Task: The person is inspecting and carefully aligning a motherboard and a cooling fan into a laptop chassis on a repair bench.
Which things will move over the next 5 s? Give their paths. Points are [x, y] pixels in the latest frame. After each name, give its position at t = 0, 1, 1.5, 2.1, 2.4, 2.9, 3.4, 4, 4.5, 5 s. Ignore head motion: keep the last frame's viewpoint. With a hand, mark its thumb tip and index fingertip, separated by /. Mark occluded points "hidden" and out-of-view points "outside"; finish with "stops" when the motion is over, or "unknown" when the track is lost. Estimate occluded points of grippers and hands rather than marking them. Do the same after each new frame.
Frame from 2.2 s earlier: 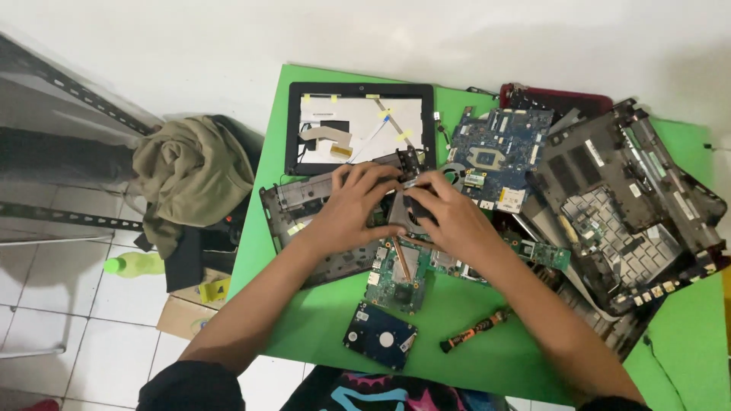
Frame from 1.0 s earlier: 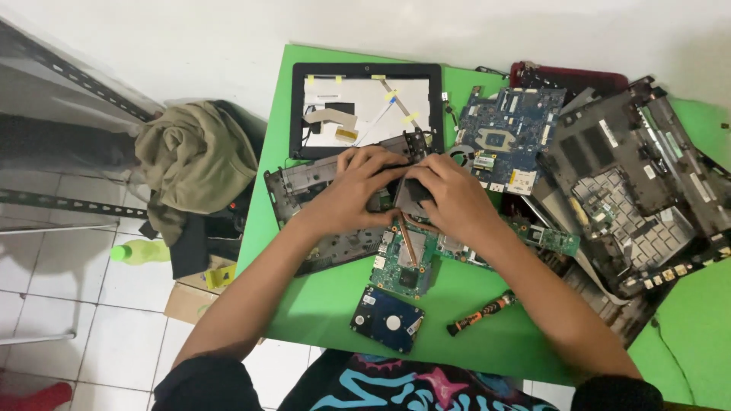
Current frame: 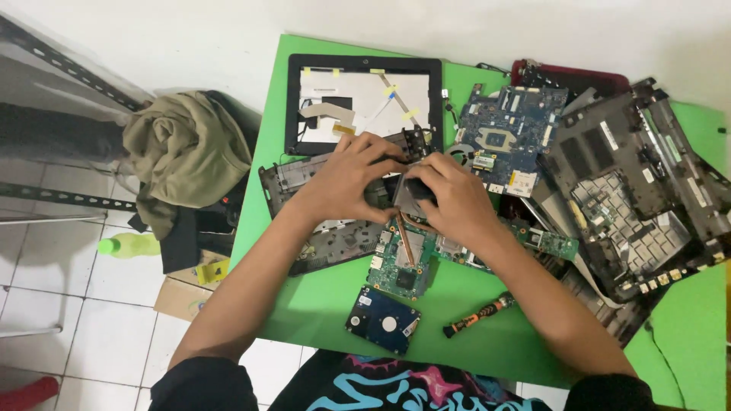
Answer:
small black cloth: [420, 192] [424, 191] [416, 208] [421, 195] [416, 204] [418, 196] [418, 215] [420, 210] [427, 211] [430, 206]
left hand: [395, 215]/[398, 177] [399, 215]/[403, 177] [398, 215]/[405, 174] [399, 214]/[406, 173] [399, 214]/[406, 172] [400, 216]/[405, 172] [400, 215]/[407, 172] [400, 214]/[407, 173] [401, 215]/[407, 172] [410, 222]/[417, 178]
right hand: [421, 194]/[411, 178] [426, 193]/[413, 176] [411, 208]/[401, 197] [424, 198]/[410, 182] [421, 209]/[409, 195] [422, 197]/[411, 181] [419, 222]/[410, 208] [420, 219]/[415, 202] [429, 221]/[418, 204] [436, 220]/[419, 195]

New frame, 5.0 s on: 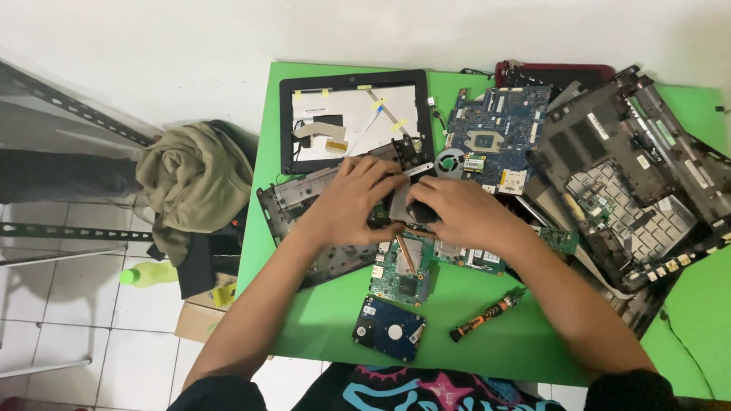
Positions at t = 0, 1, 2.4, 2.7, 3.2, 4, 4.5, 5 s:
small black cloth: [424, 212] [449, 211] [427, 204] [428, 209] [423, 207] [422, 205] [423, 206] [422, 218]
right hand: [431, 225]/[412, 203] [465, 223]/[440, 200] [443, 212]/[426, 197] [440, 217]/[421, 206] [437, 214]/[420, 199] [436, 212]/[418, 193] [430, 213]/[410, 191] [429, 225]/[410, 203]

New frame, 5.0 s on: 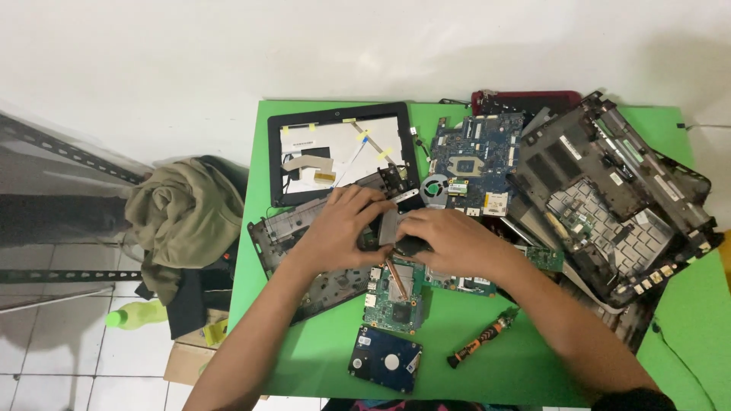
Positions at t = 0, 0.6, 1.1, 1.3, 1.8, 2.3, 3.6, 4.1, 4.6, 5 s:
small black cloth: [411, 244] [409, 242] [417, 243] [414, 238] [409, 250] [396, 278] [405, 302] [391, 268] [385, 280] [386, 289]
left hand: [394, 250]/[392, 211] [395, 253]/[394, 210] [393, 253]/[392, 211] [392, 253]/[393, 211] [383, 235]/[390, 214] [385, 234]/[390, 215] [390, 232]/[388, 217] stops
right hand: [419, 252]/[399, 230] [419, 248]/[395, 227] [427, 249]/[398, 228] [426, 246]/[402, 226] [417, 257]/[401, 240] [409, 275]/[391, 269] [413, 308]/[396, 291] [393, 273]/[381, 260] [395, 271]/[372, 263] [398, 278]/[374, 274]

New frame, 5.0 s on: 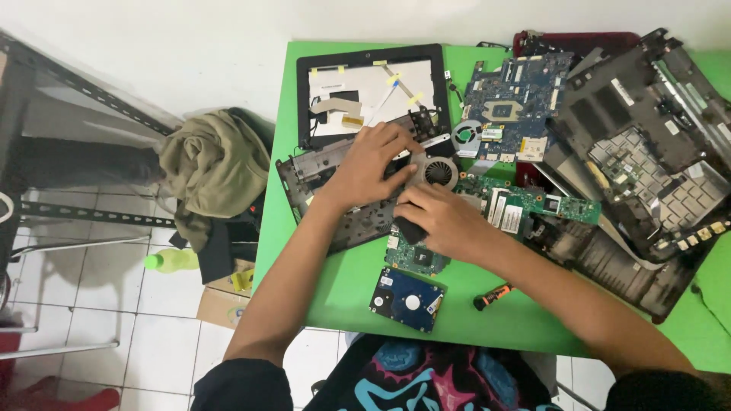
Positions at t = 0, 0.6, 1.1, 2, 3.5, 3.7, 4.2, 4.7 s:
small black cloth: [410, 229] [406, 217] [407, 217] [412, 219] [402, 236] [401, 242] [393, 255] [390, 272]
right hand: [422, 220]/[399, 213] [414, 208]/[399, 198] [416, 206]/[399, 201] [425, 200]/[403, 201] [416, 237]/[396, 223] [415, 237]/[393, 226] [410, 252]/[387, 237] [394, 248]/[381, 247]

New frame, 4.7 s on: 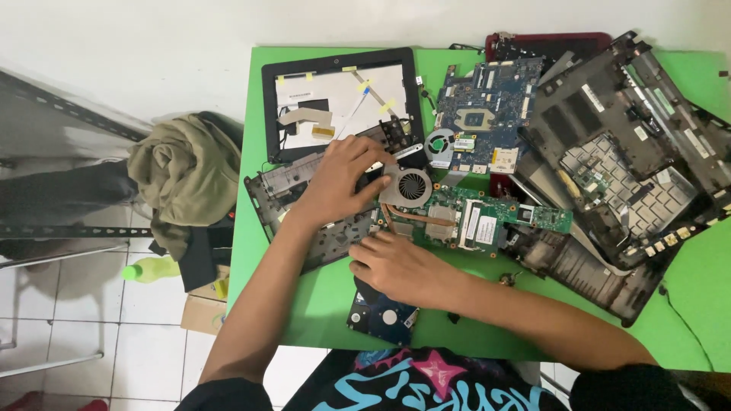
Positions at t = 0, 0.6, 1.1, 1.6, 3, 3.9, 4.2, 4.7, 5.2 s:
small black cloth: [368, 290] [389, 247] [389, 251] [387, 254] [381, 242] [382, 264] [419, 231] [401, 236] [386, 244]
left hand: [394, 179]/[394, 165] [392, 180]/[391, 166] [391, 185]/[389, 165] [392, 184]/[388, 168] [394, 186]/[393, 167] [393, 187]/[388, 167] [398, 205]/[400, 167] stops
right hand: [371, 265]/[358, 265] [398, 232]/[378, 229] [396, 226]/[380, 224] [383, 230]/[382, 226] [403, 239]/[357, 203] [391, 253]/[386, 247] [425, 238]/[408, 227] [407, 246]/[395, 229] [392, 252]/[393, 234]

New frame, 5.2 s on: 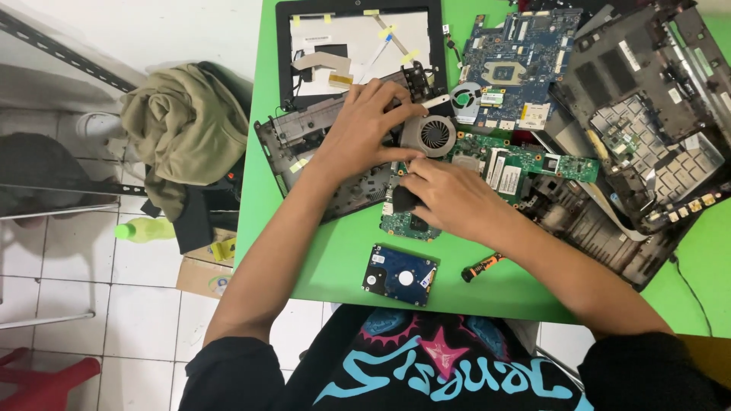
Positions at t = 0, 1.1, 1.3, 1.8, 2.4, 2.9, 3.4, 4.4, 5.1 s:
small black cloth: [404, 199] [415, 198] [415, 215] [418, 207] [418, 229] [414, 232] [435, 212] [452, 254] [420, 193]
left hand: [424, 156]/[423, 114] [423, 157]/[424, 113] [424, 159]/[423, 114] [424, 158]/[424, 114] [425, 159]/[424, 115] [424, 159]/[426, 113] [428, 161]/[427, 111] [432, 156]/[433, 125] [425, 150]/[433, 126]
right hand: [410, 208]/[412, 188] [428, 203]/[416, 185] [432, 220]/[415, 199] [442, 201]/[417, 190] [443, 219]/[413, 208] [436, 230]/[417, 218] [439, 229]/[428, 213] [457, 242]/[425, 227] [435, 191]/[412, 175]

